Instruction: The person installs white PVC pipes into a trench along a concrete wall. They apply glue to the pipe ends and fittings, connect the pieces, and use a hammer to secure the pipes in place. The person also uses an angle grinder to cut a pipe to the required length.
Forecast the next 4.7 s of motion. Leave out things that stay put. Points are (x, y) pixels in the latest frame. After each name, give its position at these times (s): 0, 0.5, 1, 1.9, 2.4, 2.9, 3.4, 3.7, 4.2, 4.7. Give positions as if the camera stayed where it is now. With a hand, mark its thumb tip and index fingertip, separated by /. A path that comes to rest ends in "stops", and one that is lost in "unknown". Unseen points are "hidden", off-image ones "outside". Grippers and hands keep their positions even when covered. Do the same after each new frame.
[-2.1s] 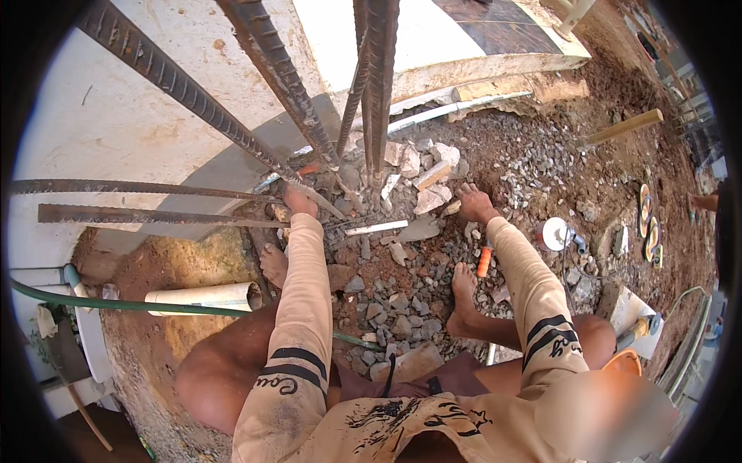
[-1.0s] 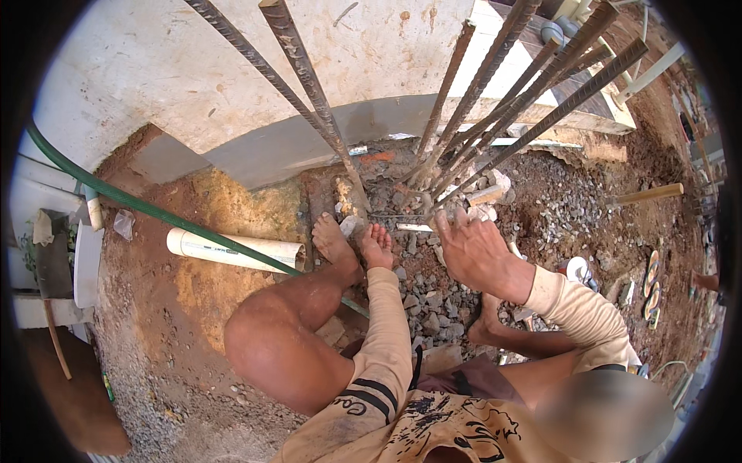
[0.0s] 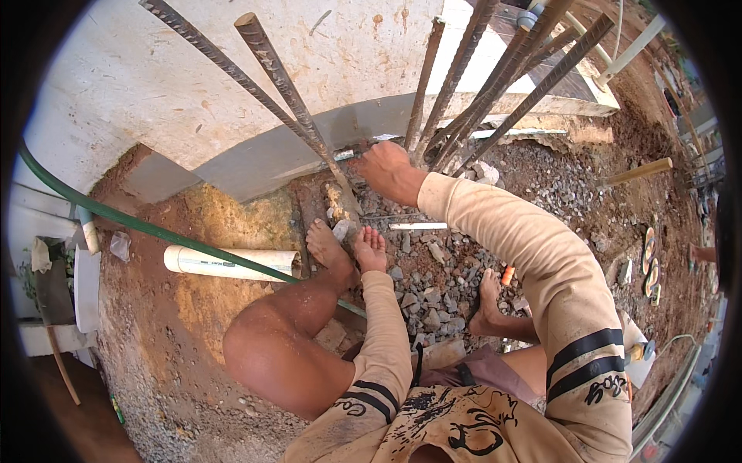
metal trowel with wooden handle: (396, 177) (421, 200) (453, 231) (518, 305) (534, 327) stops
white and orange glue can: (574, 251) (574, 251) (574, 251) (575, 252) (567, 249) (562, 246) (551, 271) (546, 267) (525, 271) (540, 275)
white glue cap with brush: (581, 252) (581, 252) (581, 252) (565, 255) (566, 260) (560, 268) (540, 283) (525, 293) (510, 290) hidden
left hand: (357, 226)/(362, 223) (353, 229)/(358, 226) (354, 226)/(358, 226) (443, 251)/(436, 238) (525, 275)/(524, 236) (554, 274)/(563, 239) (541, 296)/(551, 258) (536, 296)/(540, 254) (521, 299)/(521, 262) (529, 302)/(536, 256)
right hand: (376, 176)/(379, 176) (369, 183)/(374, 183) (531, 252)/(519, 234) (570, 254)/(578, 252) (572, 247)/(577, 254) (564, 250)/(568, 260) (549, 265)/(543, 277) (541, 288)/(540, 289) (581, 284)/(579, 298) (527, 276)/(530, 296)

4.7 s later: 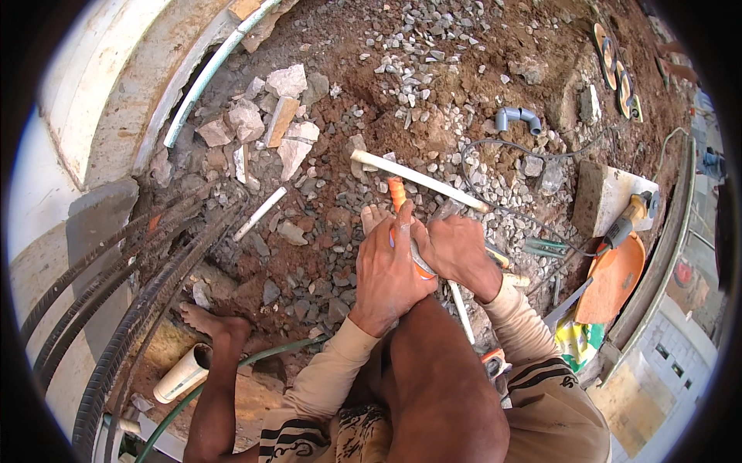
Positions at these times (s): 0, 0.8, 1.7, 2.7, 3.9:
white and orange glue can: (420, 255) (418, 262) (419, 215) (455, 112) (440, 113)
white glue cap with brush: hidden hidden (451, 209) (466, 119) (461, 117)
left hand: (434, 271)/(407, 201) (431, 281)/(410, 240) (395, 180)/(425, 182) (461, 135)/(447, 87) (424, 166)/(422, 176)
right hand: (416, 224)/(438, 243) (436, 211)/(424, 238) (442, 200)/(460, 195) (461, 137)/(466, 112) (472, 130)/(456, 110)

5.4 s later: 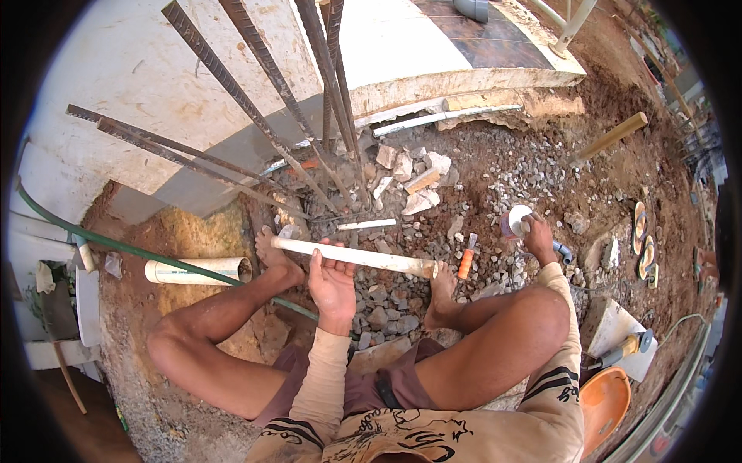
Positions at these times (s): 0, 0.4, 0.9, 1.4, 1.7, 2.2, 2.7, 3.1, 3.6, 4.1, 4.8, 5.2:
white glue cap with brush: (524, 226) (524, 225) (526, 224) (540, 226) (558, 228) (535, 229) (537, 227) (523, 230) (518, 227) (511, 228) (504, 235) (504, 235)
white PVC pipe with flared end: (354, 256) (391, 258) (409, 253) (452, 227) (471, 215) (480, 209) (469, 212) (466, 213) (452, 224) (443, 231) (431, 240) (445, 236)
left hand: (316, 251)/(326, 242) (387, 271)/(385, 255) (402, 267)/(401, 250) (437, 248)/(434, 238) (453, 240)/(455, 230) (458, 234)/(462, 224) (449, 234)/(455, 223) (449, 234)/(454, 222) (443, 237)/(442, 225) (437, 243)/(438, 228) (429, 248)/(426, 235) (440, 251)/(444, 231)
right hand: (526, 229)/(524, 218) (524, 230)/(524, 217) (526, 227)/(530, 213) (537, 229)/(542, 214) (556, 231)/(561, 219) (532, 238)/(536, 221) (533, 234)/(538, 218) (518, 236)/(523, 221) (514, 236)/(517, 219) (507, 240)/(513, 216) (500, 247)/(505, 221) (501, 247)/(504, 222)

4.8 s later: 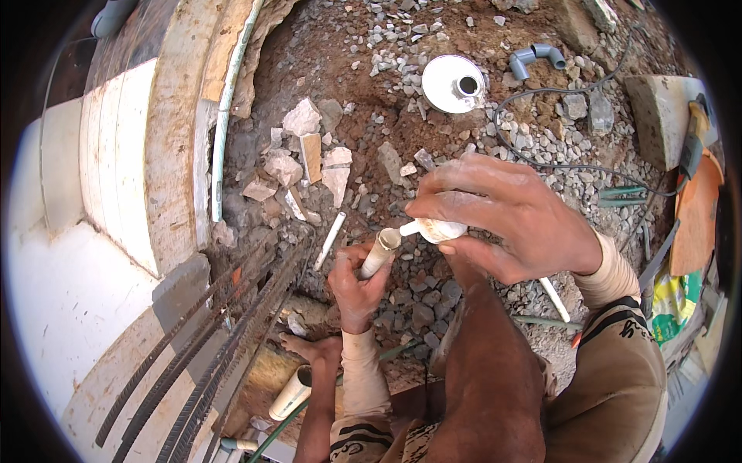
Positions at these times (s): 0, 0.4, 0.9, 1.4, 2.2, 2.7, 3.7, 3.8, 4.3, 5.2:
white glue cap with brush: (439, 228) (439, 230) (491, 168) (476, 85) (485, 71) (523, 93) (292, 317) (282, 311) (260, 285) (249, 282)
white PVC pipe with flared end: (374, 259) (378, 253) (370, 259) (372, 256) (381, 227) (394, 226) (352, 368) (347, 366) (341, 371) (340, 371)
left hand: (386, 254)/(366, 250) (397, 253)/(376, 230) (385, 253)/(371, 241) (375, 260)/(373, 258) (379, 228)/(391, 218) (402, 224)/(399, 216) (324, 365)/(326, 353) stops
right hand: (451, 250)/(418, 209) (452, 252)/(418, 214) (498, 195)/(472, 143) (480, 97)/(467, 72) (489, 84)/(474, 61) (524, 110)/(516, 71) (287, 316)/(296, 311) (279, 312)/(286, 310) (252, 289)/(264, 283) (246, 289)/(248, 272)

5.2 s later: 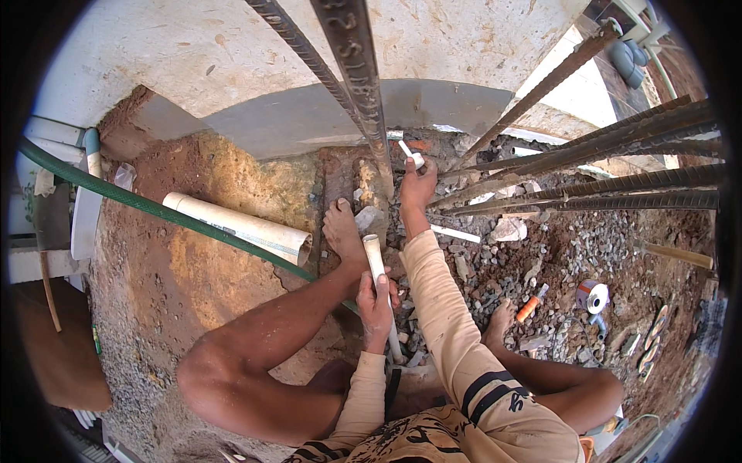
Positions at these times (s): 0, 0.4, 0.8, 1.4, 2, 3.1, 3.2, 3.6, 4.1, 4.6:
white glue cap with brush: (415, 160) (418, 162) (417, 175) (617, 320) (598, 298) hidden hidden hidden (597, 304) (597, 304)
white PVC pipe with flared end: (383, 297) (384, 297) (379, 296) (394, 295) (421, 301) (467, 149) (456, 147) (451, 146) (461, 146) (446, 139)
left hand: (381, 274)/(389, 269) (382, 273)/(389, 271) (366, 268)/(374, 263) (384, 258)/(391, 256) (408, 267)/(419, 267) (438, 160)/(439, 163) (437, 152)/(439, 156) (451, 140)/(452, 147) (459, 138)/(459, 148) (428, 127)/(430, 130)
right hand: (411, 157)/(425, 158) (407, 160)/(424, 161) (403, 179)/(422, 172) (611, 317)/(623, 312) (588, 298)/(605, 294) (519, 184)/(528, 180) (515, 182)/(523, 177) (508, 176)/(514, 167) (553, 215)/(550, 191) (581, 352)/(582, 350)

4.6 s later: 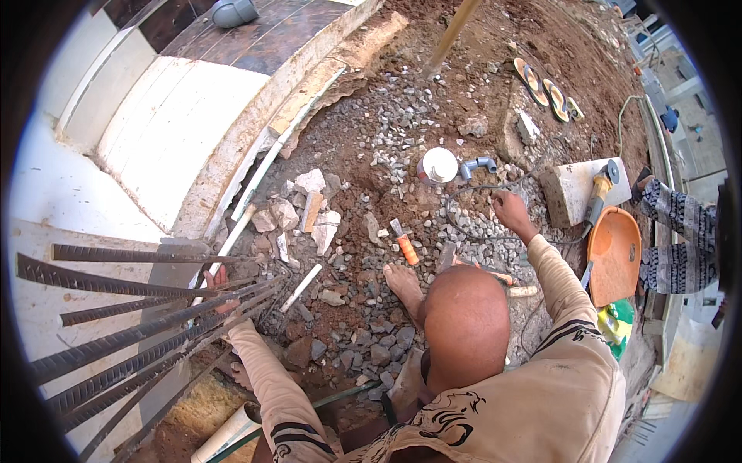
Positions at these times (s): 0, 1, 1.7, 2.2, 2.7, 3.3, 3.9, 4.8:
white PVC pipe with flared end: (223, 255) (219, 274) (216, 269) (217, 268) (216, 264) (216, 267) (220, 263) (221, 270)
hammer with orange and black handle: (466, 265) (418, 254) (317, 192) (298, 207) (299, 204) (284, 217) (291, 215) (296, 218)
left hand: (203, 272)/(210, 265) (203, 289)/(208, 282) (199, 287)/(208, 283) (199, 287)/(208, 281) (200, 287)/(207, 282) (247, 326)/(249, 330) (209, 254)/(223, 244) (212, 253)/(223, 249)
right hand: (491, 204)/(492, 199) (421, 264)/(419, 260) (309, 206)/(307, 199) (295, 217)/(293, 208) (293, 221)/(292, 207) (291, 221)/(288, 209) (293, 226)/(291, 212) (297, 227)/(295, 217)

